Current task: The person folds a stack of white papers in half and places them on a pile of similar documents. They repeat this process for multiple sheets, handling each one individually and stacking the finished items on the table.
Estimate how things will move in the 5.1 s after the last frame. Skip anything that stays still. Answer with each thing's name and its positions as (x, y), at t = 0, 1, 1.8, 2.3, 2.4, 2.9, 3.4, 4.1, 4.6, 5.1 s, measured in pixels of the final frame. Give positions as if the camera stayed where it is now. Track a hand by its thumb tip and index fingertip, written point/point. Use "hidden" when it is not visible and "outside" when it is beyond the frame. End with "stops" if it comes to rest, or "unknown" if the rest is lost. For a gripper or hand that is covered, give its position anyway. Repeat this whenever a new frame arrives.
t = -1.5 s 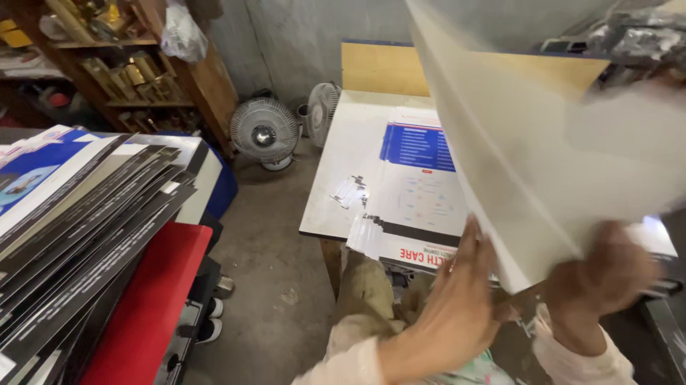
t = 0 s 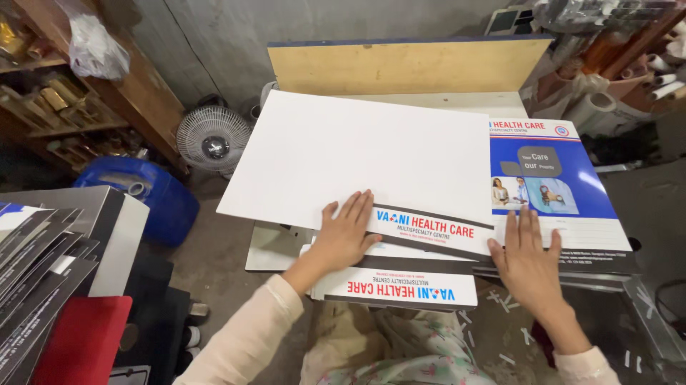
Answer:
white card folder with printed flap: (364, 171) (433, 142) (440, 142) (427, 150) (424, 152) (426, 149) (420, 149) (420, 149) (421, 150) (423, 154)
left hand: (379, 238)/(371, 197) (386, 260)/(381, 251) (384, 259)/(385, 214) (374, 260)/(376, 243) (370, 261)/(375, 243) (375, 259)/(377, 252) (375, 260)/(377, 253) stops
right hand: (492, 244)/(511, 214) (394, 253)/(389, 250) (393, 257)/(399, 244) (388, 257)/(384, 244) (380, 262)/(377, 250) (375, 255)/(376, 251) (376, 256)/(375, 249) (378, 258)/(377, 250) (428, 268)/(440, 261) outside

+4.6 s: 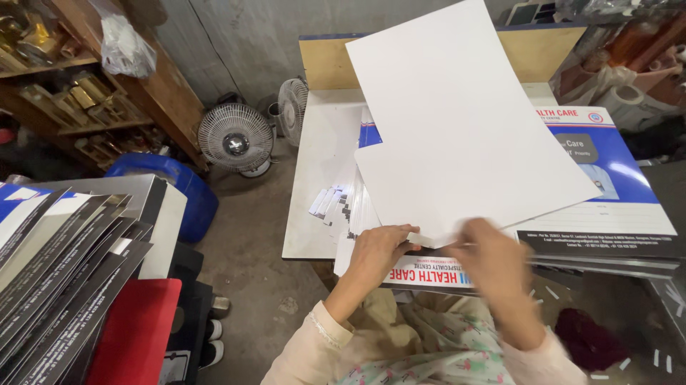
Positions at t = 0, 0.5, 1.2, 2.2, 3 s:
white card folder with printed flap: (456, 134) (457, 137) (455, 140) (374, 169) (377, 166)
left hand: (413, 246)/(413, 237) (412, 246)/(412, 238) (436, 251)/(422, 251) (413, 223)/(399, 194) (426, 234)/(431, 203)
right hand: (460, 250)/(472, 244) outside (458, 260)/(455, 246) (515, 227)/(541, 203) (473, 252)/(508, 201)

